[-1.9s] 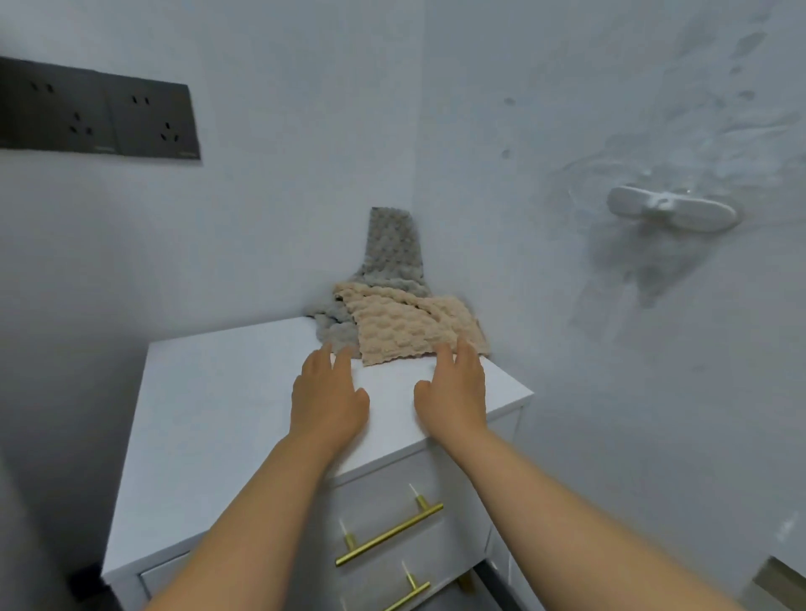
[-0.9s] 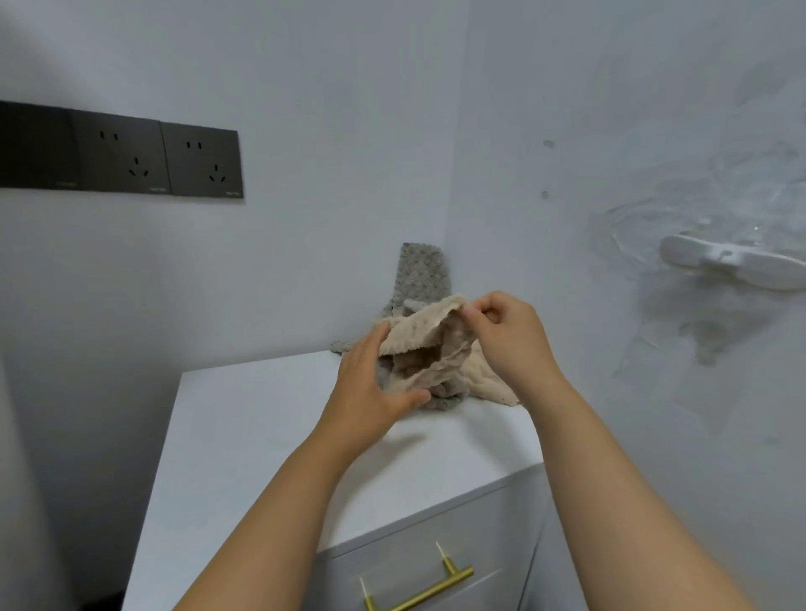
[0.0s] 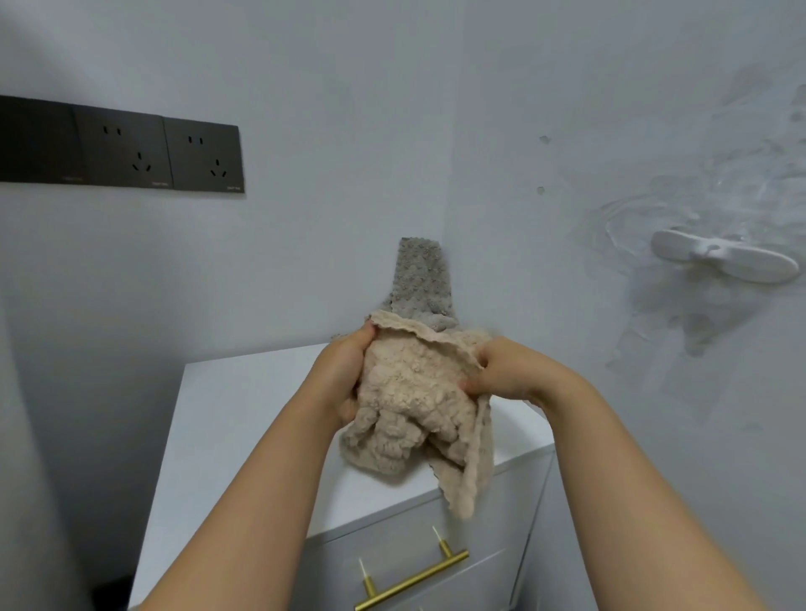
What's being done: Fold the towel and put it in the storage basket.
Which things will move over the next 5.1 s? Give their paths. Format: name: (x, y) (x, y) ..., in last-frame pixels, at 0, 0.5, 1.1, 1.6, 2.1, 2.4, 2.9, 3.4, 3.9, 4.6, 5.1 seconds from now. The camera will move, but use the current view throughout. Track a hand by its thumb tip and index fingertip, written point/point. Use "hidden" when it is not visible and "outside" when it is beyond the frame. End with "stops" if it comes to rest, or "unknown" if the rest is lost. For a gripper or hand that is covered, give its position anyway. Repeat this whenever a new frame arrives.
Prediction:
beige textured towel: (418, 397) (449, 370) (415, 493) (426, 483) (412, 469) (415, 418) (425, 431) (435, 451) (431, 451) (436, 447) (486, 486)
left hand: (378, 322)/(402, 340) (388, 340)/(403, 336) (350, 410)/(362, 387) (341, 369)/(351, 393) (336, 361)/(345, 362) (320, 332)/(341, 336) (333, 373)/(338, 363) (348, 414)/(356, 417) (332, 478)/(325, 463) (424, 482)/(409, 425) (467, 425)/(456, 400)
right hand: (465, 389)/(478, 387) (481, 292)/(467, 319) (481, 396)/(500, 400) (535, 399)/(530, 387) (496, 367)/(497, 375) (493, 335)/(476, 347) (521, 370)/(526, 368) (542, 433)/(545, 413) (534, 462)/(536, 443) (527, 426)/(523, 432) (515, 408)/(532, 389)

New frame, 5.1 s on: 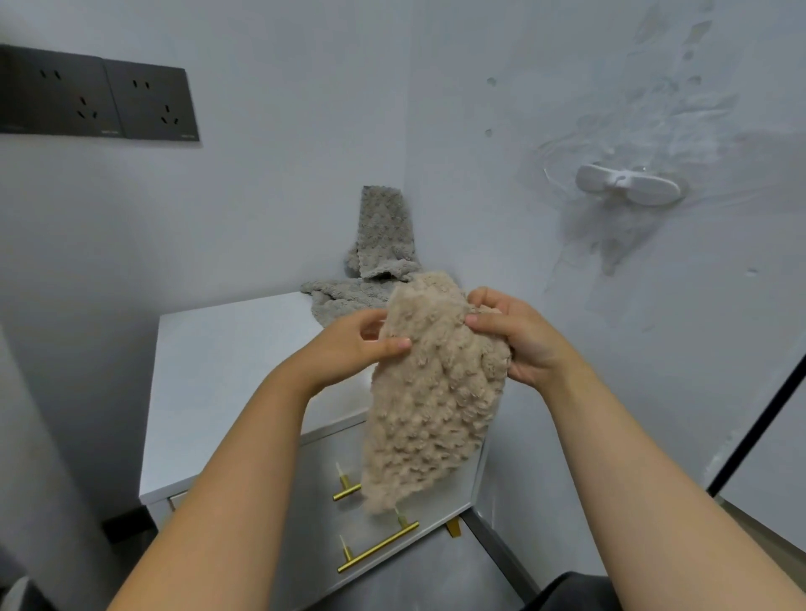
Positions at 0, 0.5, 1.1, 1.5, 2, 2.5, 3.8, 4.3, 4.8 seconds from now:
beige textured towel: (431, 384) (396, 416) (412, 404) (414, 393) (360, 401) (362, 407) (357, 413) (371, 390) (369, 373)
left hand: (416, 340)/(411, 325) (401, 329)/(400, 322) (394, 333)/(390, 327) (385, 363)/(379, 344) (331, 331)/(315, 339) (316, 350)/(312, 345) (323, 368)/(303, 356) (328, 351)/(321, 332) (317, 343)/(314, 333)
right hand: (457, 325)/(471, 308) (446, 346)/(456, 351) (449, 313)/(433, 327) (426, 334)/(425, 331) (384, 330)/(404, 333) (392, 342)/(403, 339) (387, 372)/(415, 355) (392, 336)/(408, 334) (402, 336)/(396, 326)

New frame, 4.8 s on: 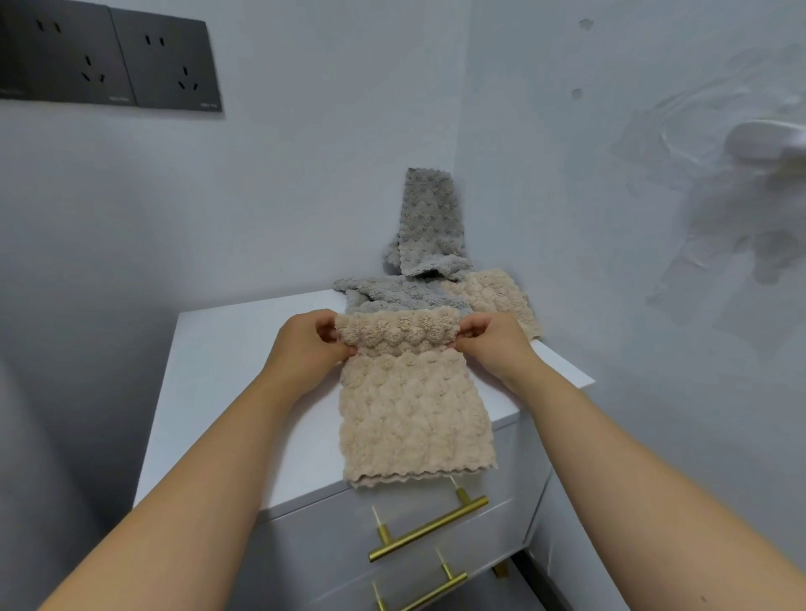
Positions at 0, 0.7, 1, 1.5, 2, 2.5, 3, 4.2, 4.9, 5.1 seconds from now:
beige textured towel: (413, 393) (413, 411) (413, 414) (414, 413) (411, 360) (412, 371) (419, 385) outside outside outside
left hand: (352, 354)/(350, 342) (356, 334)/(361, 359) (389, 373)/(354, 366) (373, 397)/(367, 381) (371, 350)/(362, 331) (344, 348)/(365, 353) (406, 396)/(390, 357) outside outside outside
right hand: (453, 347)/(447, 336) (456, 319)/(458, 348) (439, 363)/(456, 359) (445, 388)/(478, 364) (444, 352)/(448, 335) (447, 364)/(454, 354) (439, 385)/(469, 368) outside outside outside

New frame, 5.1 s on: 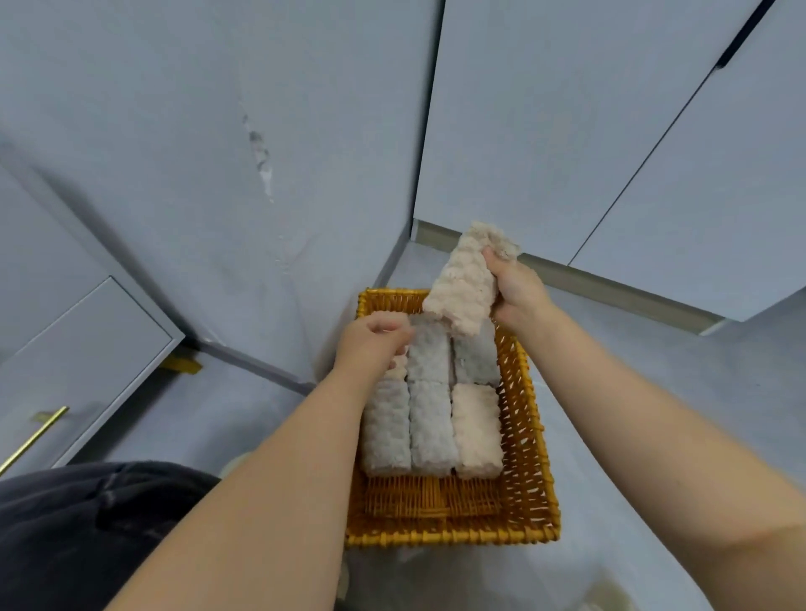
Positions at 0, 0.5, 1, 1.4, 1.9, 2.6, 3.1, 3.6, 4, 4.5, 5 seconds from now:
beige textured towel: (469, 280) (403, 334) (383, 336) (383, 335) (383, 340) (383, 349) (383, 349) hidden hidden hidden hidden
left hand: (411, 328)/(406, 325) (355, 365)/(367, 363) (353, 374)/(363, 377) (352, 378)/(362, 376) (357, 372)/(364, 377) (337, 283)/(349, 252) (30, 152)/(20, 47) outside outside outside unknown
right hand: (477, 250)/(472, 251) (406, 318)/(407, 324) (395, 316)/(400, 316) (368, 334)/(372, 315) (369, 339)/(373, 315) (394, 232)/(396, 199) (159, 136)/(103, 10) outside outside outside outside

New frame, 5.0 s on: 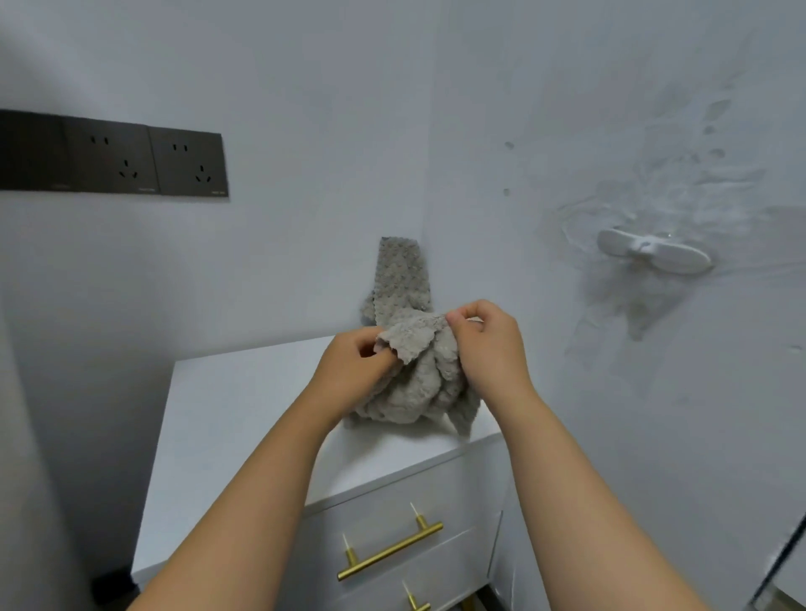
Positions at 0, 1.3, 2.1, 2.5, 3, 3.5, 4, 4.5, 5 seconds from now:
gray textured towel: (416, 369) (437, 477) (397, 428) (398, 412) (399, 415) (401, 413) (404, 412) (418, 463) (444, 469)
left hand: (401, 347)/(400, 363) (378, 354)/(386, 359) (310, 338)/(319, 340) (315, 342)/(323, 353) (307, 399)/(320, 389) (301, 433)/(308, 423) (385, 434)/(382, 402) (405, 383)/(397, 384) (420, 378)/(416, 384)
right hand: (448, 310)/(447, 322) (492, 372)/(494, 394) (473, 344)/(469, 356) (475, 349)/(469, 354) (501, 390)/(499, 396) (503, 432)/(500, 419) (487, 413)/(497, 421) (488, 397)/(477, 368) (466, 385)/(466, 374)

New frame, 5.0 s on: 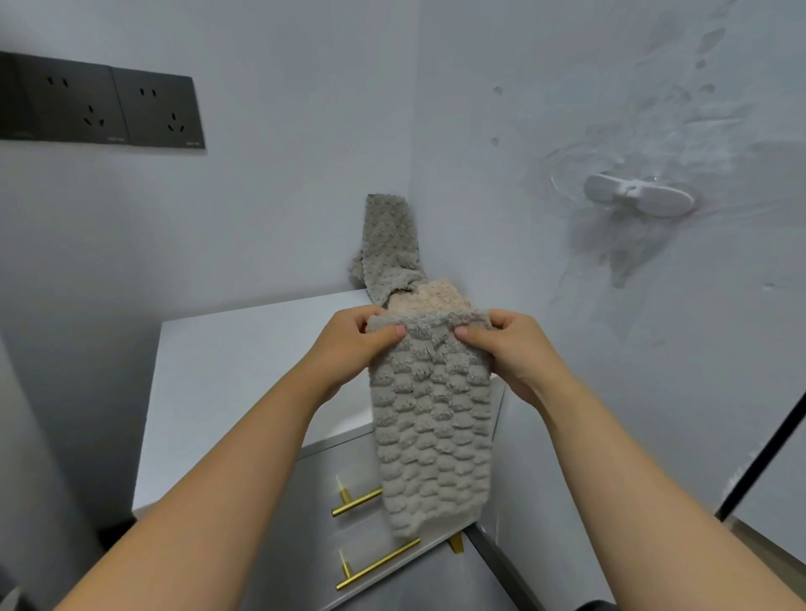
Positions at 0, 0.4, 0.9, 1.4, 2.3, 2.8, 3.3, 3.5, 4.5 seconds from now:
gray textured towel: (432, 418) (430, 420) (388, 404) (386, 409) (383, 422) (383, 418) (390, 406) (389, 390) (389, 398)
left hand: (407, 328)/(403, 333) (404, 332)/(398, 325) (350, 339)/(345, 329) (339, 353)/(332, 346) (353, 364)/(335, 362) (348, 376)/(332, 368) (344, 367)/(338, 341) (339, 353)/(335, 334) (358, 368)/(344, 353)
right hand: (453, 335)/(452, 324) (454, 328)/(447, 322) (407, 334)/(425, 331) (409, 348)/(420, 344) (397, 355)/(416, 353) (391, 354)/(425, 361) (407, 356)/(405, 347) (412, 349)/(407, 335) (402, 356)/(422, 349)

